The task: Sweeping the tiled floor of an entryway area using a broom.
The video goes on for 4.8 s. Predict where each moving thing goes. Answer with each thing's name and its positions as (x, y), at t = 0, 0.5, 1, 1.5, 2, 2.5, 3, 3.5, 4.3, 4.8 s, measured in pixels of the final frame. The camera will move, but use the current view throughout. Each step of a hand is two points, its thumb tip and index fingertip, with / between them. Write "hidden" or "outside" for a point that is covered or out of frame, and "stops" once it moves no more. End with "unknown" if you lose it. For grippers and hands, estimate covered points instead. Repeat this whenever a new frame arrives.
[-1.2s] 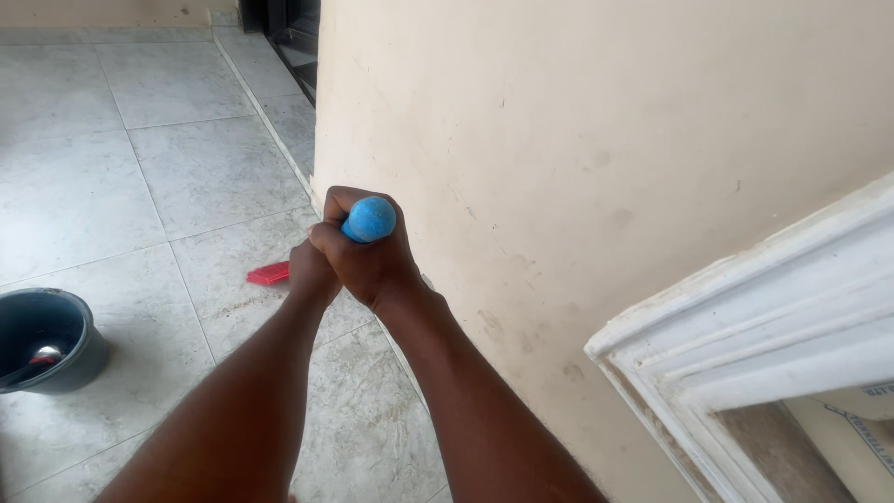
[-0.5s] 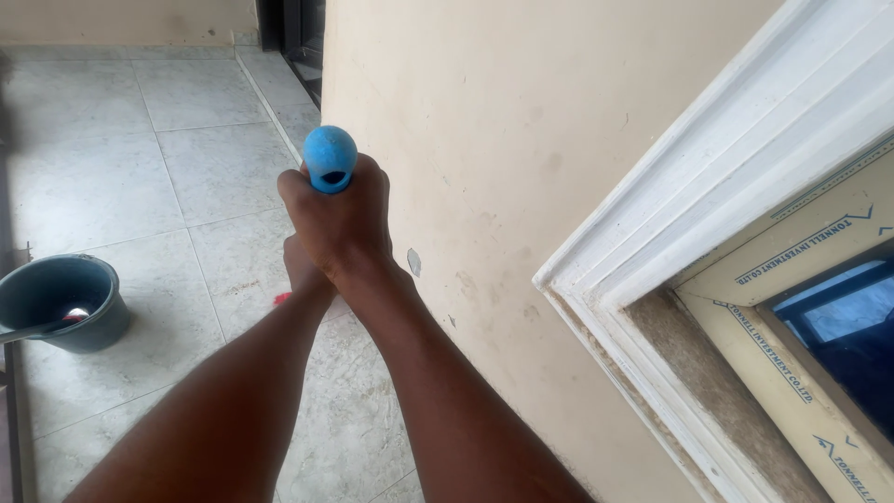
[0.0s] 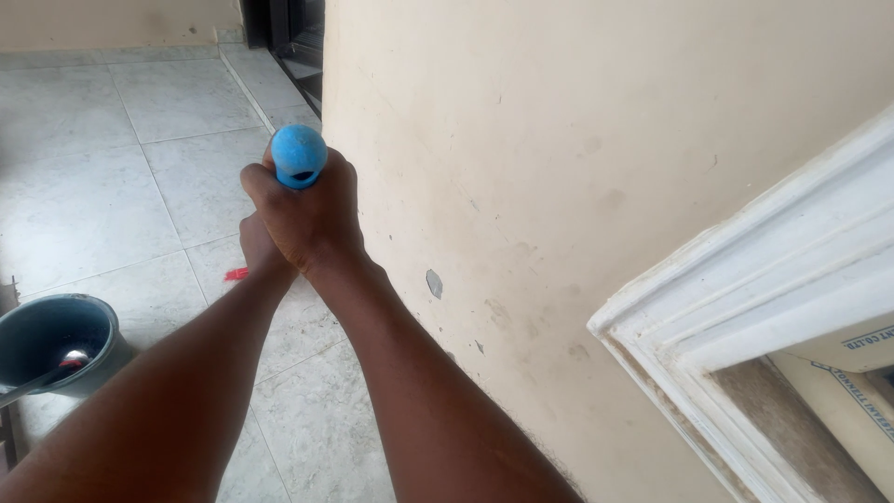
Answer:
red broom with blue handle grip: (286, 214) (276, 213) (279, 263) (287, 297) (241, 279) (230, 272) (233, 359) (185, 389) (157, 296) (165, 400)
left hand: (317, 206)/(297, 214) (293, 227)/(285, 243) (296, 269)/(296, 288) (302, 286)/(301, 315) (259, 274)/(248, 285) (243, 270)/(237, 286) (256, 346)/(252, 364) (228, 342)/(225, 363) (195, 286)/(198, 309) (196, 379)/(198, 393)
right hand: (254, 177)/(263, 184) (238, 179)/(251, 188) (239, 230)/(255, 237) (239, 282)/(252, 292) (211, 269)/(232, 278) (190, 256)/(213, 266) (180, 353)/(202, 367) (57, 396)/(82, 400) (78, 244)/(92, 250) (103, 387)/(134, 397)

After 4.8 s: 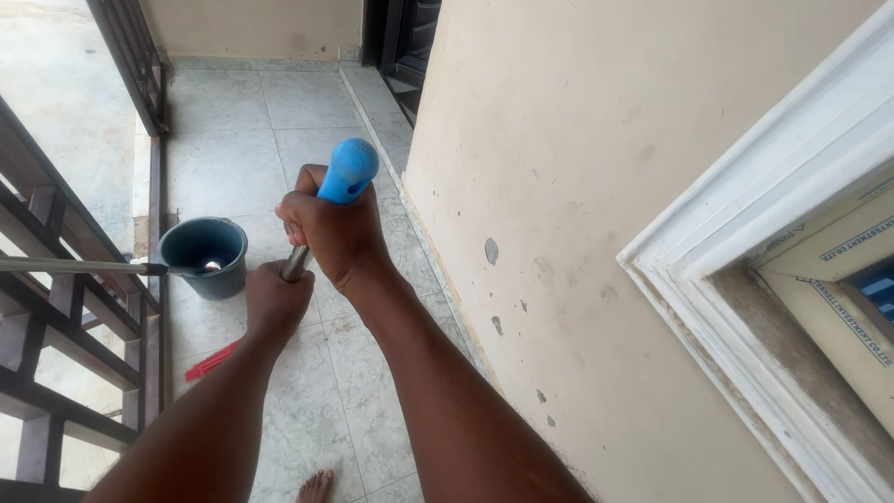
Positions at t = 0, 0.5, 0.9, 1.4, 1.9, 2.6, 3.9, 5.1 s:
red broom with blue handle grip: (295, 263) (248, 252) (238, 250) (248, 275) (298, 278) (340, 217) (363, 242) (482, 237)
left hand: (306, 275)/(304, 287) (271, 254)/(263, 266) (263, 258)/(257, 267) (270, 274)/(268, 288) (302, 286)/(305, 298) (362, 211)/(349, 223) (379, 253)/(364, 263) (478, 246)/(463, 250)
right hand: (282, 208)/(300, 216) (230, 223)/(247, 234) (214, 224)/(229, 231) (208, 229)/(227, 236) (278, 196)/(301, 206) (326, 191)/(338, 193) (325, 118)/(338, 137) (502, 209)/(508, 216)

